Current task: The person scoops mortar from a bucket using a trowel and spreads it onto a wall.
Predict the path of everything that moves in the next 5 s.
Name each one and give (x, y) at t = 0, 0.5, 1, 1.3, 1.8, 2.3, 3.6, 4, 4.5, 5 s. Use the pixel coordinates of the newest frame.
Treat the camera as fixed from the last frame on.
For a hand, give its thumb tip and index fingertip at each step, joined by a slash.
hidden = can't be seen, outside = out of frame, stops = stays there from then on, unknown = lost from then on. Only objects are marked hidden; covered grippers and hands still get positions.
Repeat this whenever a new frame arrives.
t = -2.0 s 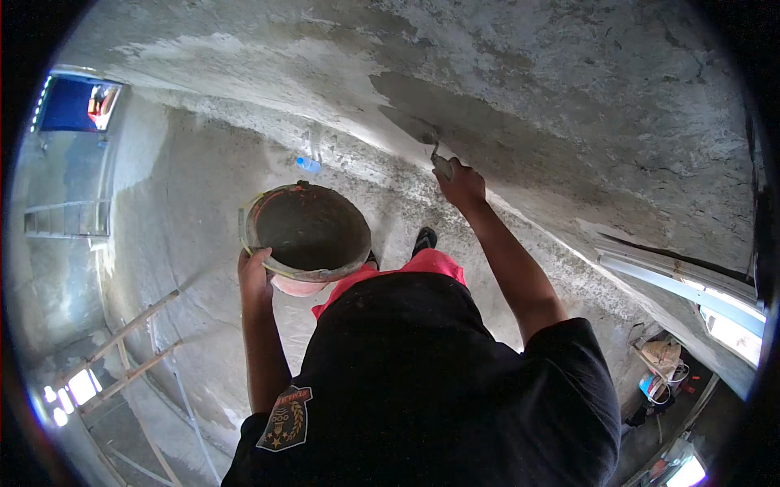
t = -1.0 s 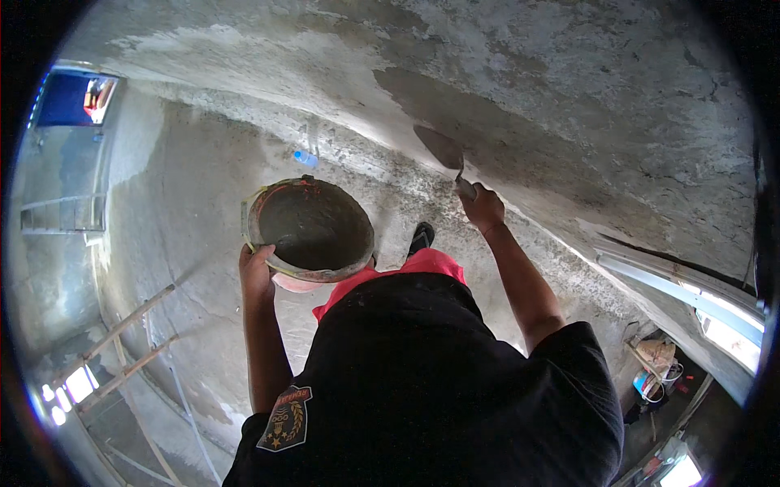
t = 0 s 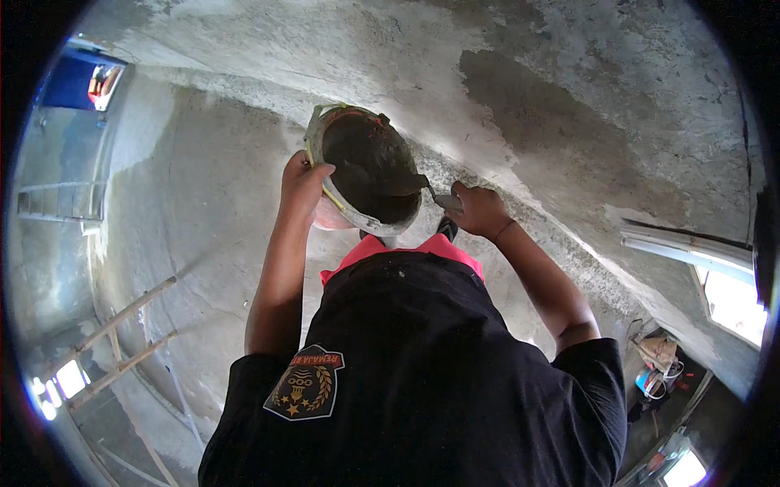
pink mortar bucket: (363, 172) (354, 172) (354, 169) (364, 168) (388, 159) (403, 153) (423, 137) (410, 151) (389, 167) (379, 176)
pointed metal trowel: (412, 184) (397, 169) (434, 196) (441, 165) (420, 195) (430, 173) (498, 157) (510, 145) (515, 135) (515, 130)
left hand: (330, 166)/(327, 158) (326, 160)/(328, 151) (333, 147)/(333, 141) (341, 143)/(338, 135) (356, 135)/(356, 122) (367, 134)/(359, 123) (400, 134)/(391, 130) (386, 151)/(377, 147) (364, 170)/(354, 165) (355, 181)/(346, 177)
right hand: (449, 214)/(459, 195) (440, 196)/(445, 185) (473, 225)/(478, 206) (461, 216)/(471, 196) (460, 220)/(461, 202) (472, 205)/(473, 187) (512, 201)/(523, 189) (523, 180)/(534, 172) (524, 170)/(537, 171) (532, 163)/(547, 163)

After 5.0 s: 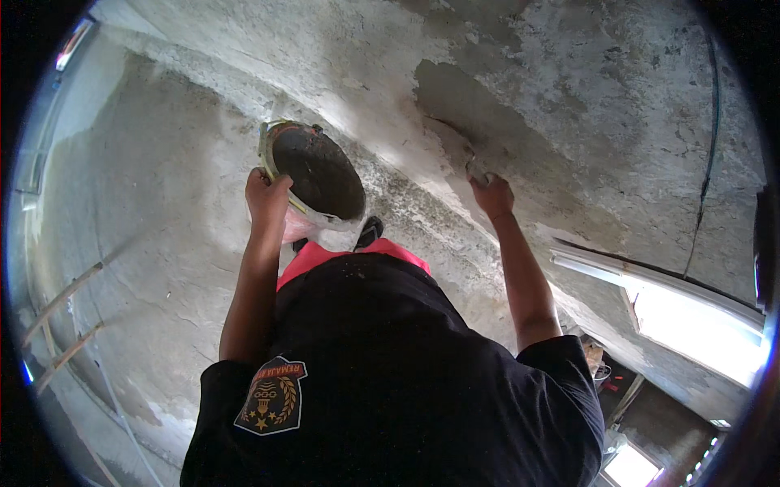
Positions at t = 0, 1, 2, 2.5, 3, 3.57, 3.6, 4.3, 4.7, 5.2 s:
pink mortar bucket: (312, 175) (304, 185) (295, 184) (298, 183) (297, 182) (310, 165) (311, 163) (336, 165) (341, 170) (344, 168)
pointed metal trowel: (457, 142) (474, 153) (466, 157) (450, 145) (460, 143) (365, 172) (362, 175) (363, 179) (381, 181) (394, 189)
left hand: (287, 179)/(279, 174) (283, 187)/(274, 185) (276, 184)/(270, 179) (277, 185)/(270, 180) (276, 183)/(270, 179) (279, 158)/(273, 151) (278, 156)/(273, 149) (299, 150)/(294, 140) (315, 155)/(307, 146) (329, 159)/(321, 149)
right hand: (469, 176)/(484, 178) (487, 187)/(502, 192) (473, 185)/(487, 189) (462, 173)/(480, 177) (468, 173)/(485, 176) (402, 209)/(415, 197) (399, 211)/(411, 197) (397, 211)/(409, 192) (412, 227)/(426, 212) (417, 237)/(431, 226)

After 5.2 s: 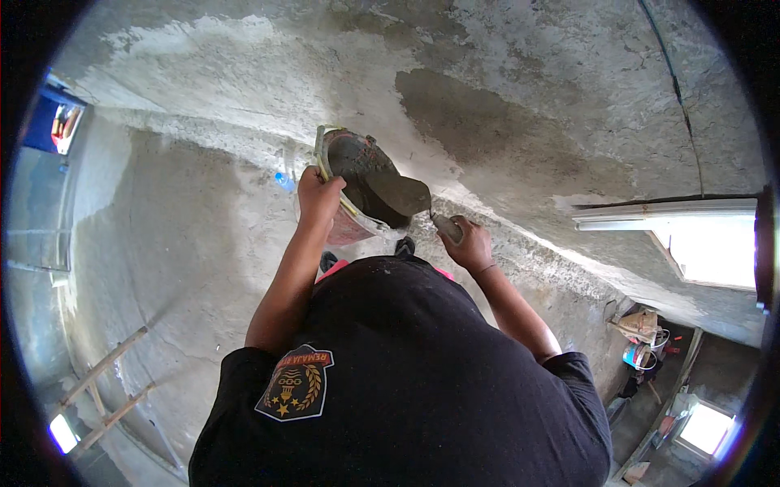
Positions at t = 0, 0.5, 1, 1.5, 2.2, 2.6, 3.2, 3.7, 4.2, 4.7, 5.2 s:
pink mortar bucket: (358, 185) (354, 180) (361, 169) (335, 177) (336, 191) (330, 198) (328, 207) (325, 206) (321, 207) (308, 207) (307, 213)
pointed metal trowel: (409, 196) (416, 200) (441, 178) (451, 154) (457, 145) (451, 145) (456, 144) (462, 148) (465, 153) (466, 158) (458, 147)
left hand: (343, 180)/(334, 173) (336, 174)/(327, 172) (337, 167)/(329, 164) (309, 178)/(302, 175) (307, 196)/(300, 195) (304, 205)/(297, 204) (301, 216)/(293, 212) (299, 216)/(292, 213) (297, 217)/(291, 215) (286, 221)/(279, 219) (285, 223)/(279, 222)
right hand: (441, 235)/(452, 222) (442, 237)/(452, 227) (452, 218)/(464, 208) (464, 190)/(473, 186) (477, 178)/(489, 177) (467, 183)/(475, 178) (473, 178)/(485, 173) (478, 182)/(490, 185) (474, 192)/(482, 199) (472, 195)/(482, 199) (470, 185)/(480, 191)

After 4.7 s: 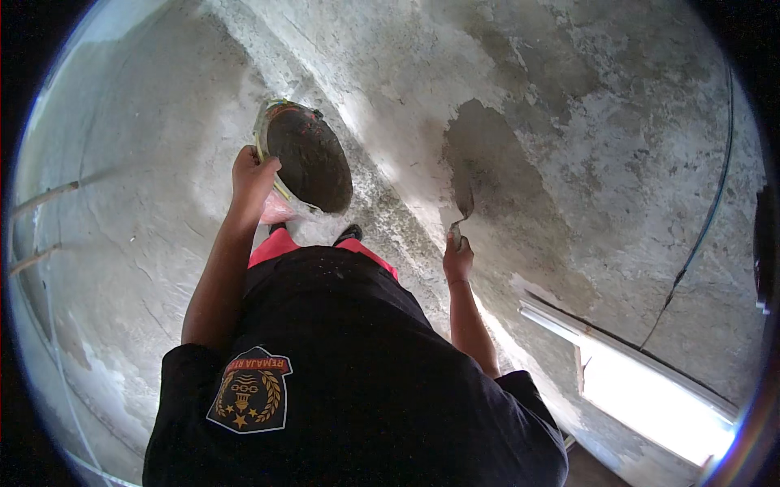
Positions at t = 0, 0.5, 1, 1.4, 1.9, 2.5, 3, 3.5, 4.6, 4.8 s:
pink mortar bucket: (303, 159) (299, 165) (297, 166) (292, 171) (299, 175) (314, 176) (302, 173) (303, 170) (323, 173) (329, 175)
pointed metal trowel: (463, 197) (464, 185) (466, 180) (453, 188) (454, 184) (463, 179) (466, 189) (457, 193) (446, 173) (440, 188)
left hand: (275, 162)/(269, 155) (272, 162)/(266, 158) (269, 164)/(263, 160) (262, 168)/(257, 163) (268, 175)/(262, 169) (285, 173)/(279, 169) (278, 168)/(272, 163) (277, 167)/(270, 161) (292, 163)/(284, 159) (296, 166)/(289, 160)
right hand: (450, 233)/(454, 239) (454, 223)/(458, 233) (451, 221)/(464, 220) (448, 225)/(459, 230) (451, 223)/(465, 226) (458, 210)/(473, 215) (464, 222)/(480, 224) (457, 221)/(473, 222) (442, 210)/(456, 212) (437, 215)/(449, 213)

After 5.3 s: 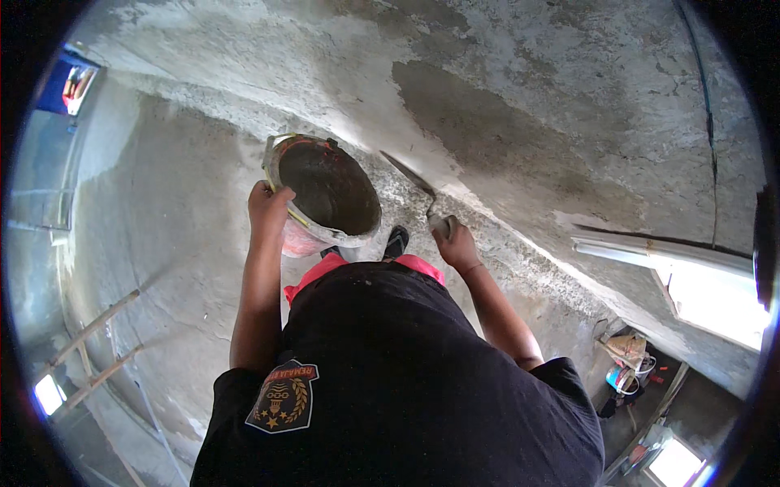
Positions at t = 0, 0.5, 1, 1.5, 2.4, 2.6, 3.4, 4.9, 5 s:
pink mortar bucket: (322, 192) (327, 189) (334, 198) (345, 198) (360, 206) (361, 204) (346, 198) (336, 184) (333, 189)
pointed metal trowel: (418, 183) (383, 206) (392, 212) (384, 209) (377, 210) (378, 210) (392, 210) (456, 156) (455, 152)
left hand: (290, 193)/(283, 190) (309, 184)/(304, 177) (313, 186)/(308, 178) (310, 191)/(305, 182) (325, 202)/(319, 193) (324, 198)/(319, 189) (318, 196)/(311, 186) (312, 189)/(303, 185) (310, 195)/(302, 192)
right hand: (434, 229)/(445, 221) (395, 248)/(412, 244) (401, 253)/(417, 252) (413, 247)/(425, 242) (408, 234)/(418, 224) (411, 236)/(415, 224) (424, 246)/(436, 230) (466, 188)/(478, 187) (467, 184)/(479, 184)

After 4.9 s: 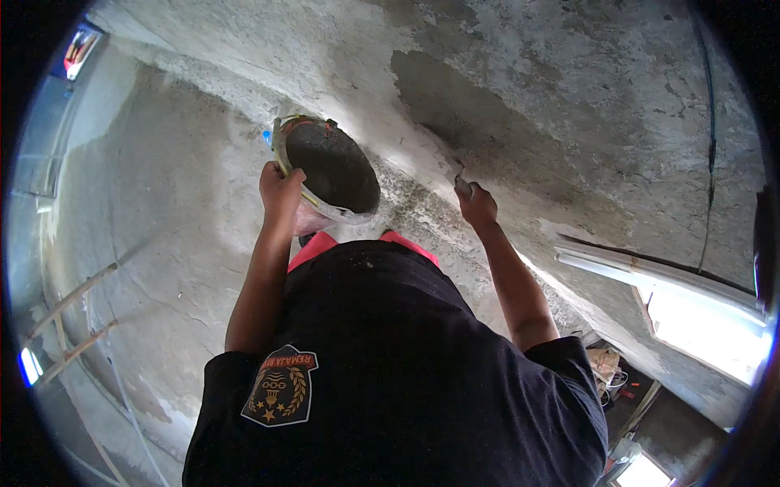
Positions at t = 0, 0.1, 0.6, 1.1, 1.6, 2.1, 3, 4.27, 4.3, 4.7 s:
pink mortar bucket: (325, 172) (323, 176) (314, 202) (288, 213) (277, 217) (272, 217) (263, 213) (288, 211) (288, 211) (304, 208)
pointed metal trowel: (448, 156) (448, 151) (451, 164) (444, 153) (443, 150) (457, 141) (459, 149) (458, 156) (462, 159) (446, 150)
left hand: (301, 174)/(292, 170) (299, 181)/(290, 176) (287, 208)/(280, 205) (265, 223)/(258, 219) (254, 229)/(248, 226) (248, 227)/(243, 225) (240, 221)/(236, 216) (259, 221)/(254, 219) (262, 221)/(256, 219) (275, 222)/(268, 220)
right hand: (456, 189)/(467, 189) (457, 185)/(469, 186) (460, 190)/(474, 189) (456, 185)/(469, 188) (458, 181)/(474, 183) (463, 178)/(477, 182) (462, 186)/(474, 197) (461, 198)/(477, 202) (464, 196)/(480, 201) (451, 190)/(465, 194)

